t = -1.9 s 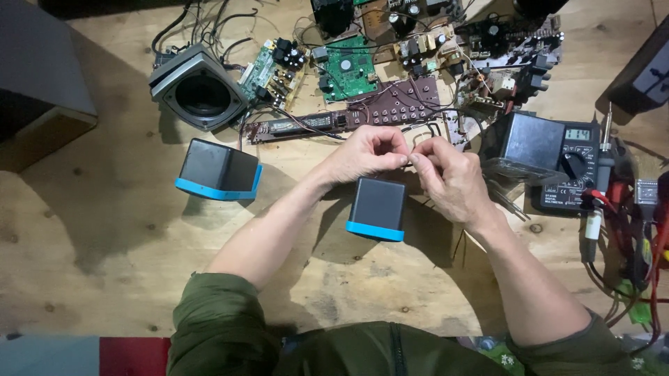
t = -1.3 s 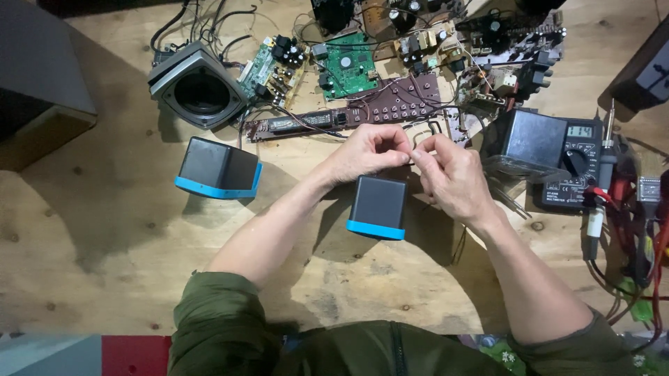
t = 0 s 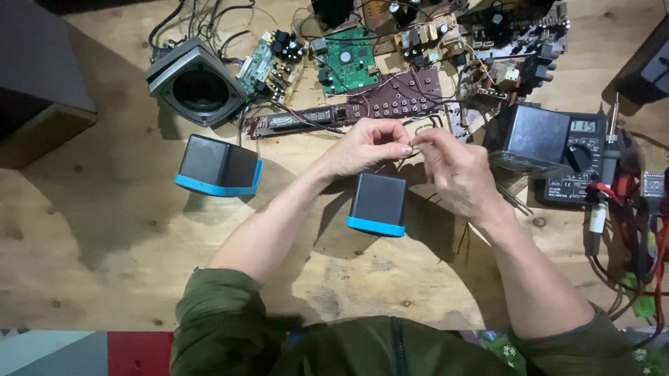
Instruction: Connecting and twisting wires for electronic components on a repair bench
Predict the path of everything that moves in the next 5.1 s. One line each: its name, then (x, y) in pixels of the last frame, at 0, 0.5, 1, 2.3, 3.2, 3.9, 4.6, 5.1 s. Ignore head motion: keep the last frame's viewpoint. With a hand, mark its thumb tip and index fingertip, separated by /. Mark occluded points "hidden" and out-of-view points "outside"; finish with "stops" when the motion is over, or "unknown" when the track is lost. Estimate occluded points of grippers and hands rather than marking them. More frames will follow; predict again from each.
left hand: (412, 151)/(409, 152) (409, 143)/(405, 148) (408, 144)/(407, 145) (408, 138)/(406, 147) (408, 145)/(406, 149) (408, 143)/(404, 149) (409, 150)/(406, 152) (409, 154)/(407, 154)
right hand: (422, 145)/(415, 146) (414, 162)/(412, 156) (412, 150)/(413, 154) (413, 148)/(414, 152) (413, 148)/(416, 148) (414, 142)/(408, 139) (413, 147)/(408, 146) (415, 152)/(416, 152)

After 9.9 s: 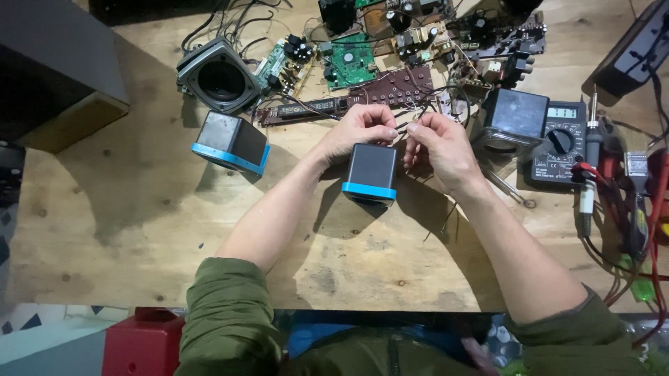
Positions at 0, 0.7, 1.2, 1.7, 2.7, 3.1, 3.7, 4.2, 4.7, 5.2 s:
right hand: (408, 125)/(410, 132) (402, 129)/(405, 133) (416, 120)/(422, 121) (412, 122)/(403, 117) (407, 123)/(405, 126) (404, 127)/(401, 132) (395, 128)/(391, 123) (404, 128)/(402, 132) (405, 126)/(403, 127) (397, 129)/(393, 126)

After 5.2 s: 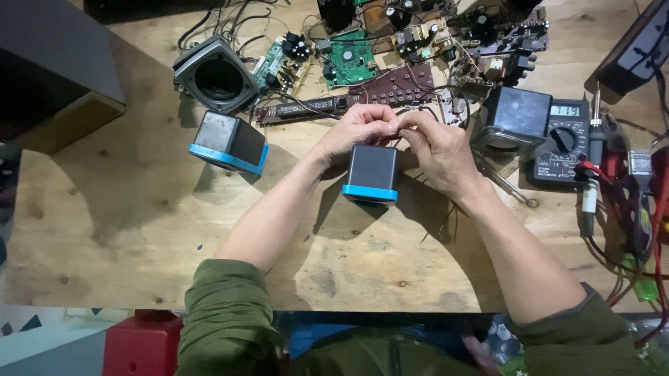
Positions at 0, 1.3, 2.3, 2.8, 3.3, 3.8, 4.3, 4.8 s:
right hand: (398, 128)/(395, 126) (409, 131)/(406, 132) (406, 128)/(407, 132) (407, 125)/(410, 132) (411, 124)/(409, 128) stops

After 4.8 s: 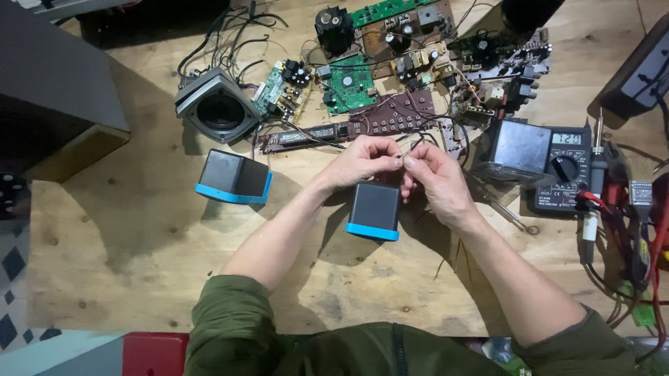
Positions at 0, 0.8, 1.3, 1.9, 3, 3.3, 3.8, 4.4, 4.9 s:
left hand: (404, 165)/(399, 167) (407, 163)/(402, 165) (402, 159)/(400, 158) (401, 156)/(399, 154) (405, 168)/(402, 169) (406, 169)/(401, 170) (378, 134)/(379, 130) (357, 115)/(353, 108) (363, 109)/(360, 110)
right hand: (409, 158)/(408, 160) (408, 161)/(408, 166) (407, 165)/(407, 168) (411, 157)/(407, 162) (406, 158)/(406, 160) (408, 157)/(407, 158) (409, 158)/(408, 161) (405, 164)/(403, 158) (417, 127)/(416, 129)

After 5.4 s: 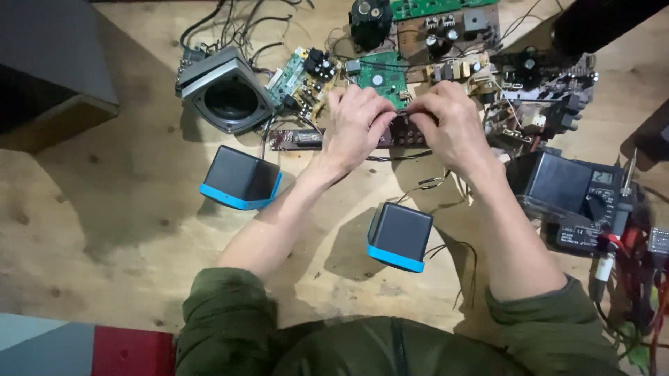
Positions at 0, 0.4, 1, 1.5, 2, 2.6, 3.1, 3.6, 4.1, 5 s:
thin dark and pink wire pair: (401, 112) (400, 113) (401, 114) (399, 111) (389, 118) (384, 123) stops
left hand: (397, 114)/(391, 114) (398, 119)/(395, 113) (399, 118)/(396, 116) (394, 108)/(395, 108) (373, 106)/(377, 102) (377, 124)/(378, 120) (374, 125)/(373, 123) (370, 123)/(374, 127) (380, 133)/(378, 126) (380, 132)/(379, 128)
right hand: (414, 114)/(412, 109) (405, 114)/(407, 111) (406, 114)/(408, 109) (404, 110)/(406, 110) (401, 113)/(405, 114) (391, 132)/(395, 127) (392, 135)/(397, 131) (393, 134)/(396, 131) (394, 134)/(397, 130) (389, 130)/(392, 124)

